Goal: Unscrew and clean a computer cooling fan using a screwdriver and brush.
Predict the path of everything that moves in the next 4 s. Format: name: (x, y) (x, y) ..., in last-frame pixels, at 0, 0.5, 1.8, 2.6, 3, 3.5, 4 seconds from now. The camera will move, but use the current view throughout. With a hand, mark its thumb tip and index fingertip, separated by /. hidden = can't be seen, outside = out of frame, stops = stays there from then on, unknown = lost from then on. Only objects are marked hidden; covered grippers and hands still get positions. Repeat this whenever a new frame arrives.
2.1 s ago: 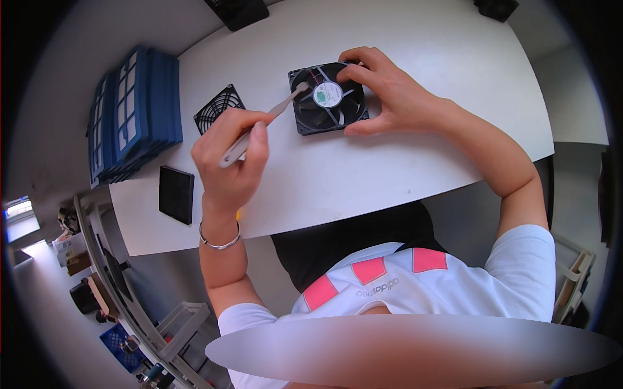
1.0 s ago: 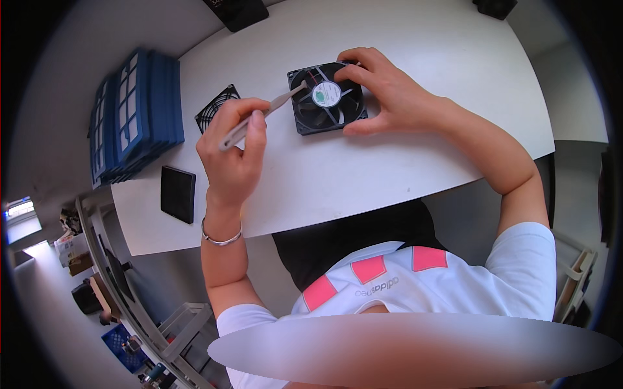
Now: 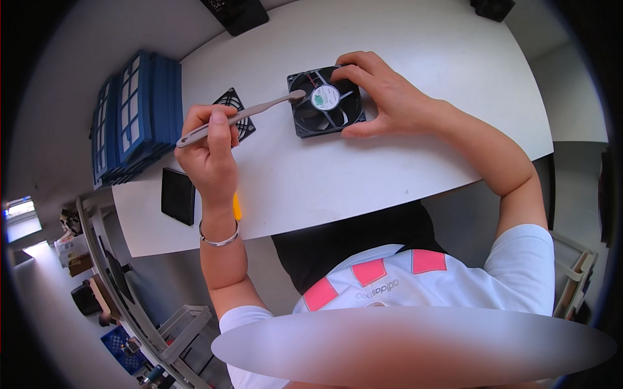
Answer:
grey toothbrush: (241, 115) (248, 114) (275, 123) (261, 124) (249, 124) stops
left hand: (218, 110)/(233, 114) (228, 108)/(241, 113) (270, 125)/(270, 124) (249, 127)/(252, 125) (230, 126)/(237, 127) stops
right hand: (351, 132)/(335, 80) (352, 130)/(341, 79) (350, 132)/(342, 90) (349, 131)/(343, 87) (351, 133)/(340, 87) (350, 134)/(336, 82) (350, 134)/(334, 82)

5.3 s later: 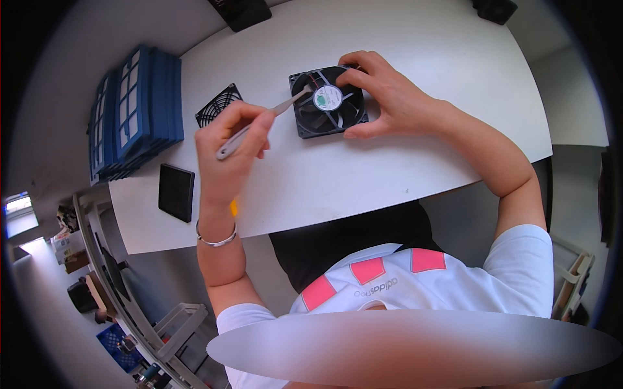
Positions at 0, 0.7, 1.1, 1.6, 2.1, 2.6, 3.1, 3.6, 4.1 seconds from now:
black square cooling fan: (328, 101) (328, 102) (328, 101) (327, 104) (328, 103) (327, 106) (329, 104) (324, 112) (323, 113)
grey toothbrush: (265, 119) (258, 123) (257, 127) (262, 128) (264, 123) (260, 134) (262, 136) (248, 146) (232, 136)
left hand: (269, 115)/(271, 120) (262, 114)/(256, 123) (255, 112)/(252, 126) (256, 113)/(256, 127) (261, 116)/(257, 124) (258, 123)/(252, 132) (258, 123)/(251, 138) (221, 135)/(225, 148) (186, 135)/(199, 150)

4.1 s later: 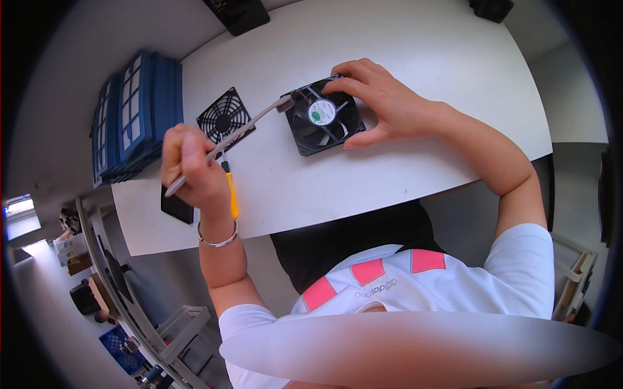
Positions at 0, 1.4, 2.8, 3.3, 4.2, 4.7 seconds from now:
grey toothbrush: (232, 138) (268, 134) (271, 140) (273, 137) (248, 144) (248, 133)
left hand: (187, 138)/(200, 153) (264, 126)/(255, 138) (272, 136)/(268, 141) (277, 131)/(272, 139) (238, 127)/(235, 142) (224, 121)/(229, 138)
right hand: (353, 141)/(329, 91) (352, 144)/(342, 103) (353, 140)/(337, 92) (353, 141)/(336, 91) unknown

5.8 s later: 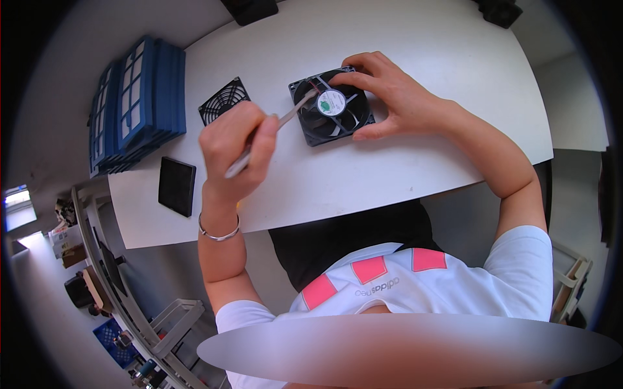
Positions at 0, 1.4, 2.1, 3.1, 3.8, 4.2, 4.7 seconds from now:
grey toothbrush: (273, 129) (278, 129) (273, 131) (257, 130) (271, 127) (270, 130) (266, 129)
left hand: (270, 117)/(260, 132) (281, 122)/(275, 130) (275, 122)/(267, 132) (249, 115)/(252, 128) (266, 112)/(263, 128) (264, 115)/(261, 131) (259, 110)/(255, 127)

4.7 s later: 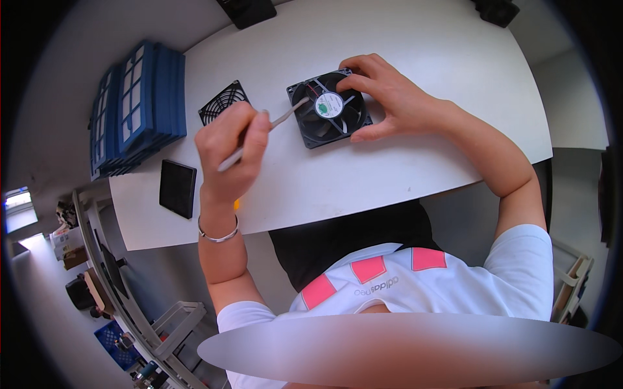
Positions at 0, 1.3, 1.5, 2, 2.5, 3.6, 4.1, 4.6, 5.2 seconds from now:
grey toothbrush: (265, 131) (252, 145) (244, 137) (236, 138) (247, 124) (275, 126) (256, 129) (259, 129) (244, 138)
left hand: (257, 113)/(253, 129) (243, 120)/(240, 144) (218, 110)/(231, 137) (182, 121)/(214, 143) (243, 106)/(245, 123) (276, 123)/(272, 126) (254, 121)/(250, 128) (259, 120)/(254, 128) (243, 124)/(238, 132)

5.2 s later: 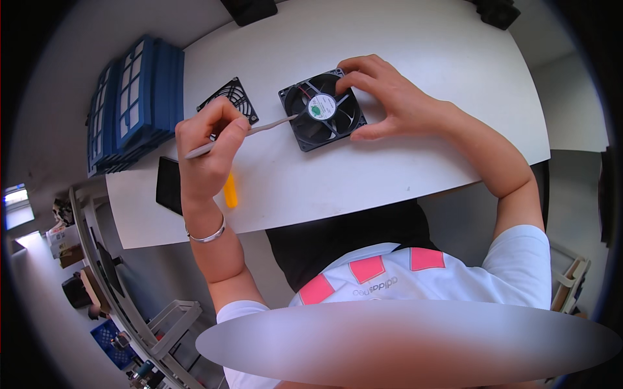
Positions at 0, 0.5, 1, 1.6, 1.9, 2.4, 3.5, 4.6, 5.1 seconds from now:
black square cooling fan: (322, 109) (325, 116) (327, 121) (329, 127) (329, 127) (328, 127) (323, 119) stops
grey toothbrush: (243, 134) (234, 131) (264, 145) (267, 154) (259, 155) (254, 157) (237, 124) (239, 103) (227, 98)
left hand: (243, 120)/(237, 129) (208, 107)/(220, 127) (255, 125)/(247, 141) (262, 141)/(244, 157) (269, 141)/(249, 156) (261, 135)/(244, 153) (203, 111)/(219, 128) (229, 93)/(240, 98) (212, 84)/(228, 92)
right hand: (359, 135)/(341, 88) (361, 141)/(351, 103) (364, 145)/(352, 107) (369, 150)/(347, 107) (370, 150)/(344, 107) (369, 149)/(339, 97) (363, 141)/(336, 93) (365, 137)/(334, 77) (366, 137)/(333, 78)

